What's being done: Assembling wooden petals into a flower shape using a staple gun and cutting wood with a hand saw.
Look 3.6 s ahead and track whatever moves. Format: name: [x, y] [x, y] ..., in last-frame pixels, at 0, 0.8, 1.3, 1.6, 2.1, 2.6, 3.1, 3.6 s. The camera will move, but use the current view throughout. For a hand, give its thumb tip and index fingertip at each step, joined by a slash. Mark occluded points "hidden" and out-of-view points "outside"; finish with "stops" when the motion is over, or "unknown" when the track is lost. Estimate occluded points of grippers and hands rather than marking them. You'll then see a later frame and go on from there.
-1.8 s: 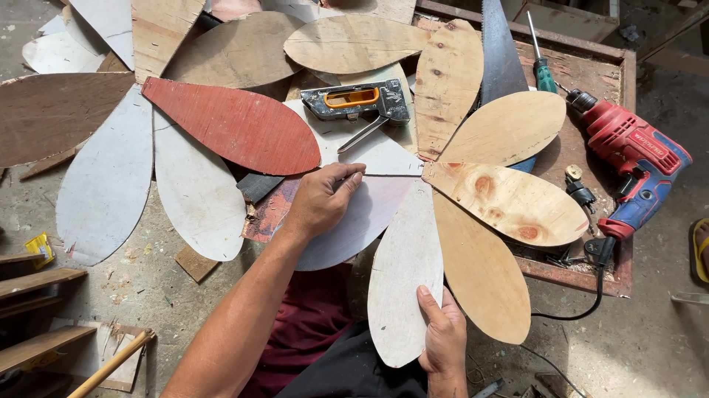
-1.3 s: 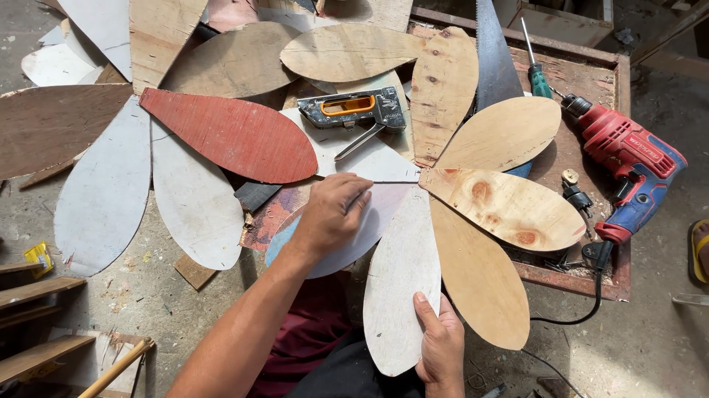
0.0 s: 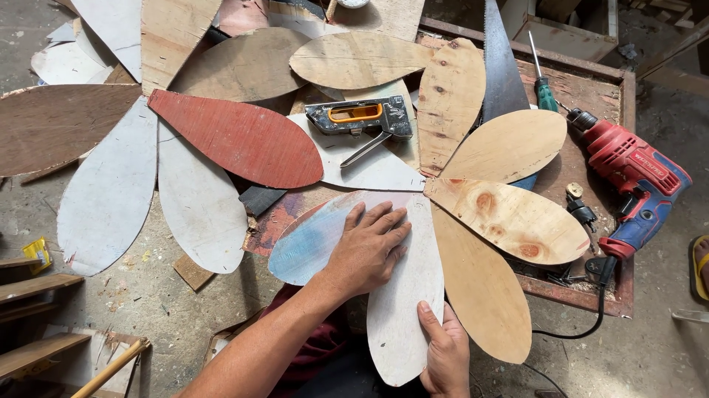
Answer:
left hand: [402, 250]/[408, 225] [401, 248]/[408, 223] [401, 249]/[409, 223] [401, 249]/[409, 223] [399, 249]/[408, 224] [370, 213]/[380, 190] [372, 211]/[383, 191] [372, 212]/[385, 194]

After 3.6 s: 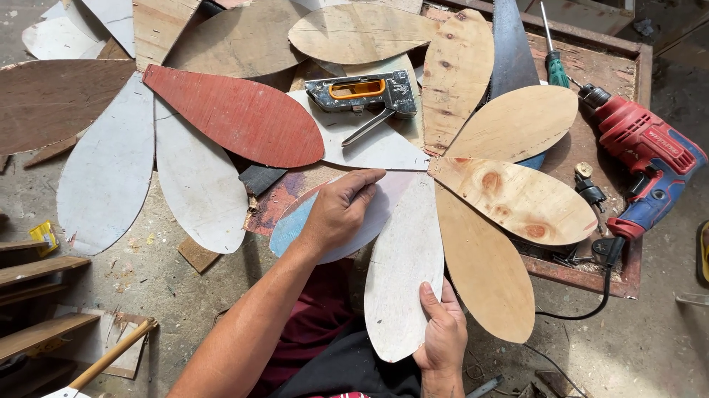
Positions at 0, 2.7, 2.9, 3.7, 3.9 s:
hand saw with orange handle: [513, 61] [532, 3] outside outside outside
left hand: [371, 192]/[384, 174] [533, 72]/[530, 79] [541, 66]/[531, 69] unknown

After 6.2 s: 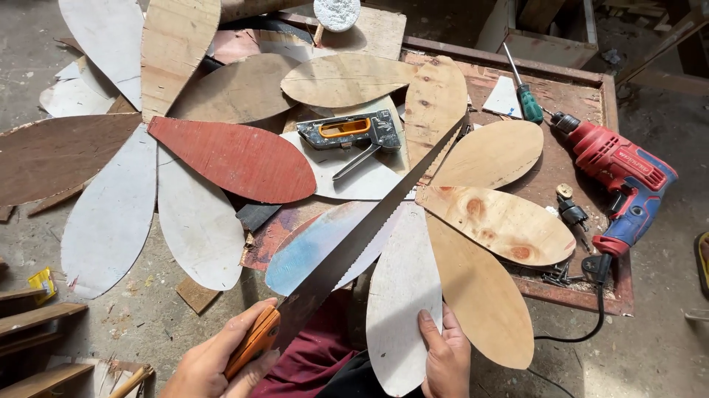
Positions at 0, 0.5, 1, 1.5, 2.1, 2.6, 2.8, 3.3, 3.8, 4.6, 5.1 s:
hand saw with orange handle: [343, 256] [329, 262] [324, 266] [324, 263] [174, 260] [175, 284] [172, 285] [173, 319] [162, 320] [117, 365] [125, 351]
white wooden petal: [403, 303] [408, 300] [464, 291] [494, 264] [449, 274] [353, 267] [349, 266] [283, 237] stops
left hand: [273, 366]/[271, 305] [255, 357]/[254, 299] [264, 360]/[251, 309] [272, 363]/[256, 314] outside/[109, 371] outside/[113, 397] outside outside outside outside outside
right hand: [425, 317]/[425, 300] [431, 317]/[433, 301] [490, 296]/[499, 270] [450, 257]/[458, 216] [378, 278]/[381, 235] [295, 326]/[267, 294] [294, 321]/[266, 287] [257, 285]/[219, 275] [254, 290]/[234, 274] [249, 285]/[229, 275] [247, 285]/[228, 277]

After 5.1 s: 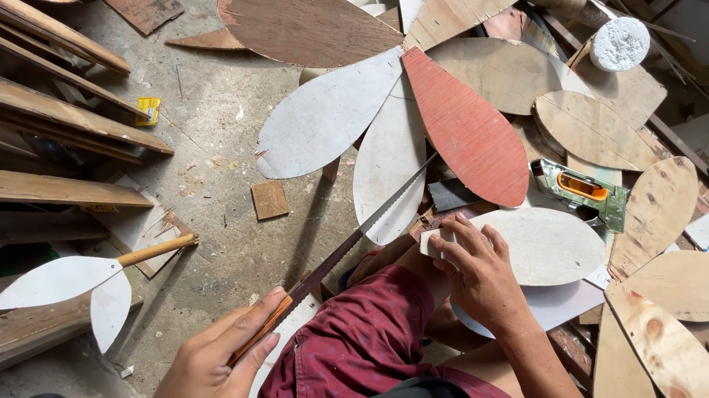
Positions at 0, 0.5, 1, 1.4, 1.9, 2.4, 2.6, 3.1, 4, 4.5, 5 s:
hand saw with orange handle: [338, 256] [328, 265] [365, 236] [344, 247] [321, 298] [349, 312] [360, 315] [358, 320] [354, 326] [353, 328] [346, 320]
left hand: [272, 347]/[280, 296] [266, 358]/[275, 301] [314, 319]/[329, 259] [291, 332]/[306, 270] outside/[250, 348] [275, 392]/outside outside outside outside outside outside
right hand: [443, 261]/[431, 244] [441, 259]/[429, 241] [435, 256]/[428, 239] [436, 256]/[431, 243] [439, 251]/[430, 238] [435, 247]/[430, 228] [432, 248]/[427, 224] [432, 246]/[428, 230] stops

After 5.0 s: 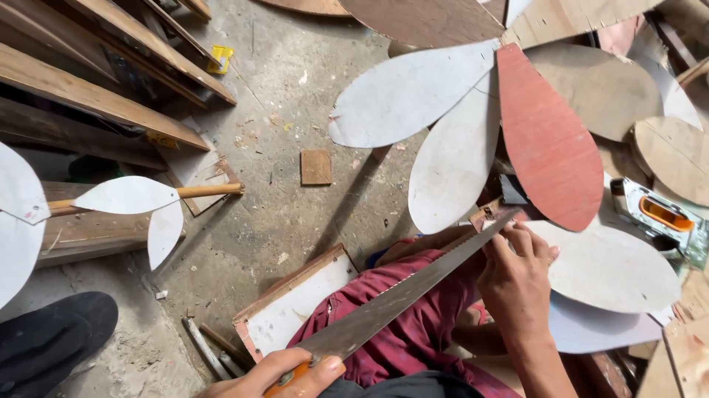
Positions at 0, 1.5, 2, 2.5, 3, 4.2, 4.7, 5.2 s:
hand saw with orange handle: [393, 301] [400, 297] [386, 293] [389, 297] [387, 298] [382, 306] [382, 307] [405, 292]
white wooden petal: [590, 265] [605, 269] [603, 266] [600, 268] [603, 269] [602, 271] [594, 274] [601, 269]
left hand: [317, 384]/[327, 362] [300, 397]/[336, 365] [292, 384]/[307, 364] [290, 389]/[324, 354] [296, 386]/[306, 369] outside/[310, 372] [284, 391]/[294, 370] [294, 392]/[326, 356]

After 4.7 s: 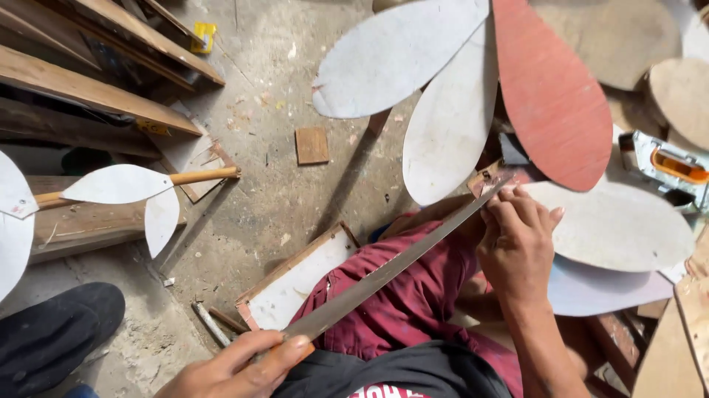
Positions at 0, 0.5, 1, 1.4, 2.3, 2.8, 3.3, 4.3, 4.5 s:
hand saw with orange handle: [379, 276] [399, 259] [379, 271] [401, 254] [395, 267] [389, 264] [406, 252] [405, 254] [374, 270]
white wooden petal: [600, 226] [607, 220] [609, 220] [606, 227] [607, 233] [613, 225] [611, 229] [612, 226] [618, 226]
left hand: [285, 364]/[295, 343] [293, 365]/[320, 329] [276, 368]/[303, 331] [285, 352]/[317, 314] [280, 366]/[313, 324] [275, 368]/[305, 329] [284, 351]/[316, 315] [292, 354]/[323, 314] [256, 368]/[282, 326]

